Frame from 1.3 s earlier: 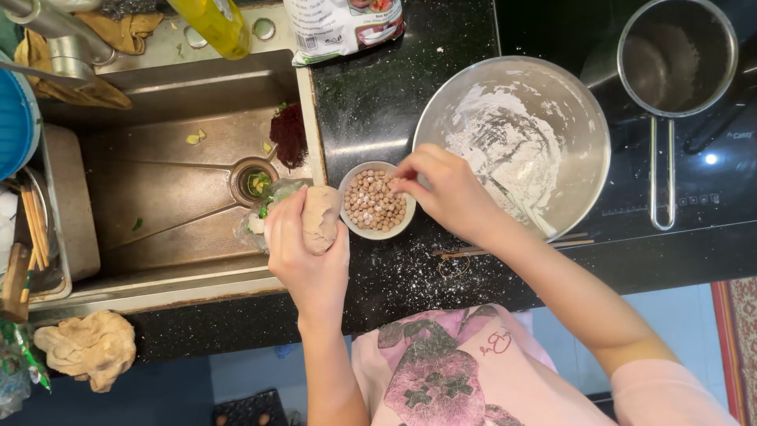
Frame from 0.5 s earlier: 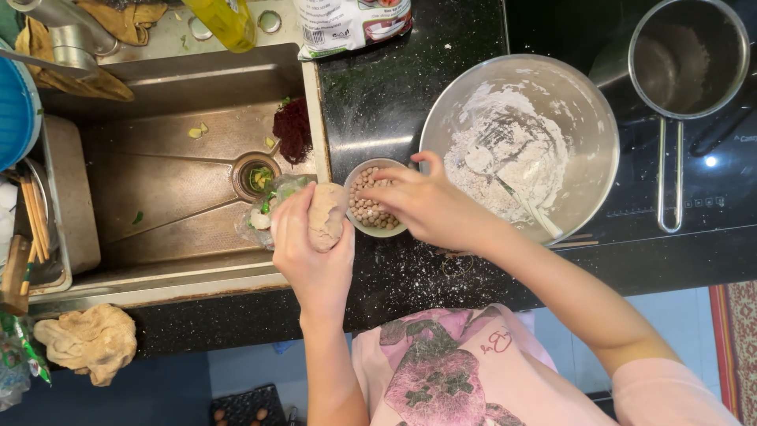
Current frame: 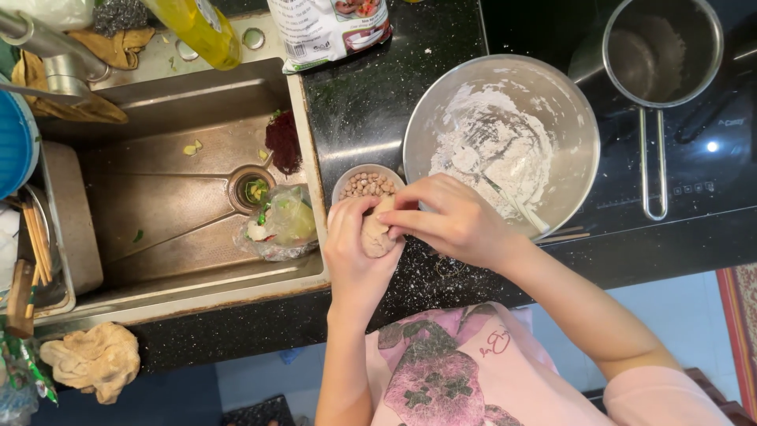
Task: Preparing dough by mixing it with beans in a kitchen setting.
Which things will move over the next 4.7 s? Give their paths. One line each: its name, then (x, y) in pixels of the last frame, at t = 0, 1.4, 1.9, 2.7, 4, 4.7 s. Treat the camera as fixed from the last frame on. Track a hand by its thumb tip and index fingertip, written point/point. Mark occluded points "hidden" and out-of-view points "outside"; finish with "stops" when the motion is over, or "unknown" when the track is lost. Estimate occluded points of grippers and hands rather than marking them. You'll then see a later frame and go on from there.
smooth beige dough lump: (378, 230) (325, 222) (324, 220) (337, 229) (317, 228) (324, 226)
left hand: (400, 229)/(377, 201) (338, 229)/(316, 201) (334, 230)/(320, 199) (345, 241)/(333, 210) (327, 239)/(316, 210) (332, 237)/(322, 206)
right hand: (396, 233)/(385, 216) (428, 200)/(422, 195) (389, 233)/(398, 228) (381, 235)/(382, 215) (400, 221)/(398, 224) (387, 225)/(390, 225)

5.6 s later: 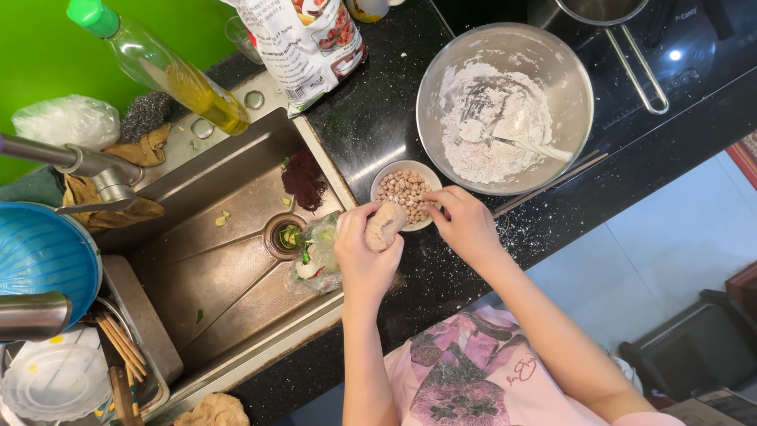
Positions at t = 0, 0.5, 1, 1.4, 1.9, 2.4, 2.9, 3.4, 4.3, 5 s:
smooth beige dough lump: (384, 225) (389, 225) (407, 232) (383, 228) (374, 232) (378, 228) (376, 228) (376, 228) (399, 236) (388, 232)
left hand: (394, 233)/(378, 208) (397, 233)/(383, 206) (420, 237)/(408, 207) (393, 236)/(376, 212) (384, 239)/(367, 216) (388, 237)/(371, 213) (387, 236)/(369, 210) (386, 236)/(370, 210) (412, 239)/(397, 209) (397, 238)/(380, 214)
right hand: (424, 210)/(426, 199) (424, 213)/(422, 192) (422, 219)/(419, 212) (447, 185)/(443, 188) (437, 196)/(432, 201) (432, 206)/(439, 205) (426, 198)/(427, 191) (418, 182)/(410, 168) (411, 235)/(402, 216) (450, 186)/(448, 180)

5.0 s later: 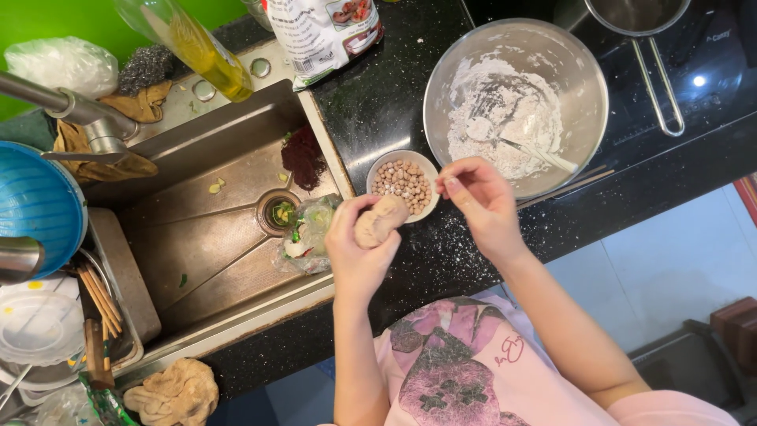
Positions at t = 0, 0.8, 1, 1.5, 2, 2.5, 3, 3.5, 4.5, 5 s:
smooth beige dough lump: (381, 221) (376, 223) (371, 222) (367, 221) (385, 232) (400, 229) (377, 220) (364, 219) stops
left hand: (390, 228)/(375, 202) (384, 231)/(371, 203) (379, 230)/(367, 202) (376, 229)/(363, 201) (400, 236)/(390, 203) (413, 228)/(401, 203) (384, 227)/(370, 203) (374, 227)/(357, 203) (372, 226)/(358, 199) (367, 227)/(353, 202)
right hand: (451, 183)/(449, 177) (411, 206)/(411, 204) (408, 203)/(407, 197) (404, 203)/(391, 187) (400, 235)/(388, 215) (407, 229)/(404, 219) (454, 176)/(448, 205) (431, 195)/(429, 192) (428, 186)/(433, 183) (405, 189)/(405, 183)

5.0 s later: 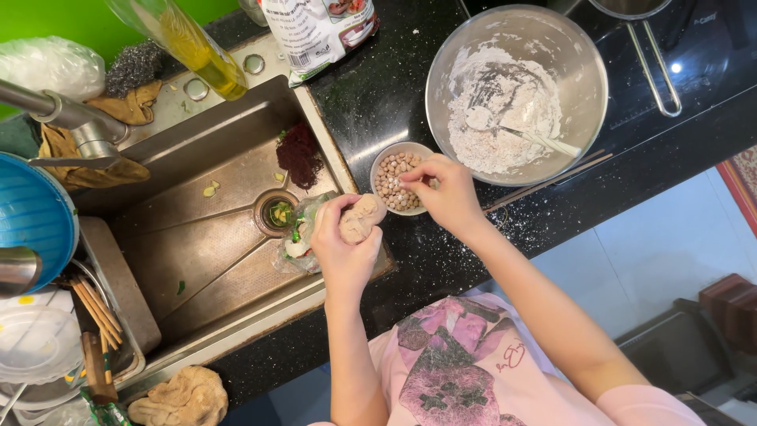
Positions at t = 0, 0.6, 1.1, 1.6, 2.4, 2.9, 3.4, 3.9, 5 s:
smooth beige dough lump: (362, 219) (360, 217) (393, 220) (415, 193) (434, 217) (439, 232) (426, 244) (386, 233) (383, 238)
left hand: (370, 225)/(355, 200) (370, 224)/(355, 199) (409, 234)/(372, 198) (390, 225)/(384, 181) (395, 166)/(399, 203) (414, 239)/(388, 175) (393, 207)/(430, 215) (342, 197)/(361, 221) (343, 209)/(357, 229)
right hand: (405, 184)/(405, 178) (399, 176)/(394, 168) (392, 220)/(390, 200) (425, 202)/(428, 164) (446, 145)/(449, 188) (479, 150)/(408, 133) (459, 165)/(484, 142) (416, 259)/(423, 224) (426, 253)/(420, 231)

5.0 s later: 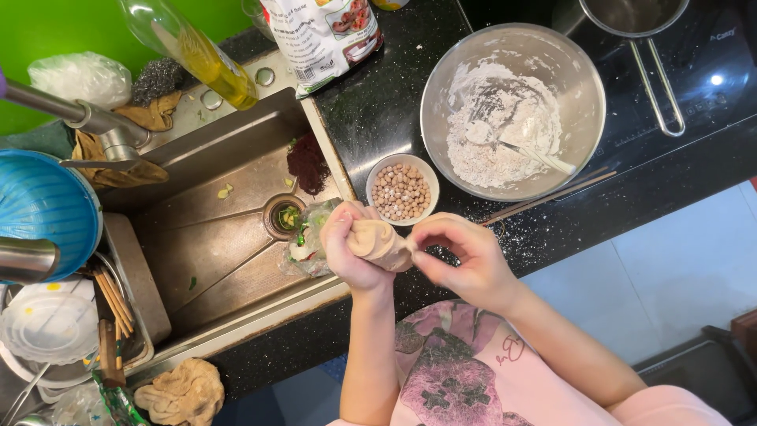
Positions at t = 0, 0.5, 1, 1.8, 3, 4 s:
smooth beige dough lump: (378, 244) (377, 244) (384, 245) (357, 238) (337, 237) (355, 232)
left hand: (342, 214)/(355, 234) (341, 212)/(356, 229) (353, 211)/(367, 228) (322, 207)/(341, 222) (300, 215)/(314, 226) (323, 209)/(340, 220)
right hand: (419, 260)/(415, 238) (409, 258)/(401, 237) (408, 244)/(417, 242) (437, 219)/(436, 215) (408, 178)/(396, 160) (382, 248)/(376, 215)

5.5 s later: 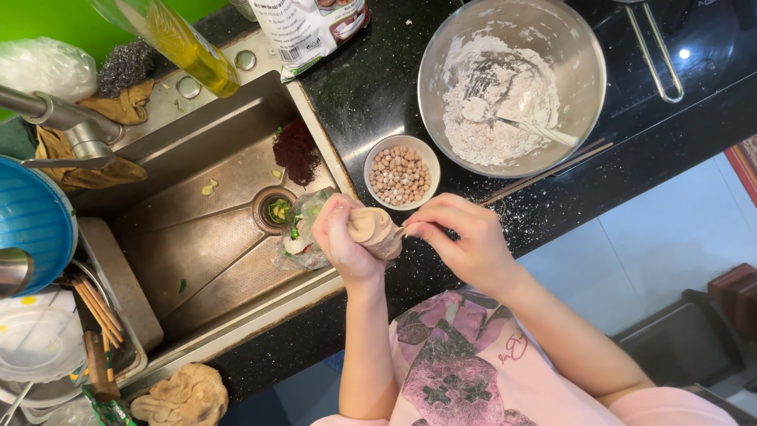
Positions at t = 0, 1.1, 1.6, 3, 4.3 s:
smooth beige dough lump: (375, 232) (352, 232) (346, 235) (375, 237) (390, 231)
left hand: (339, 205)/(357, 220) (312, 210)/(332, 218) (308, 214)/(324, 225) (337, 212)/(360, 225) (357, 195)/(372, 206)
right hand: (415, 228)/(413, 221) (449, 173)/(443, 170) (431, 171)/(438, 162) (398, 250)/(395, 223) (406, 226)/(418, 227)

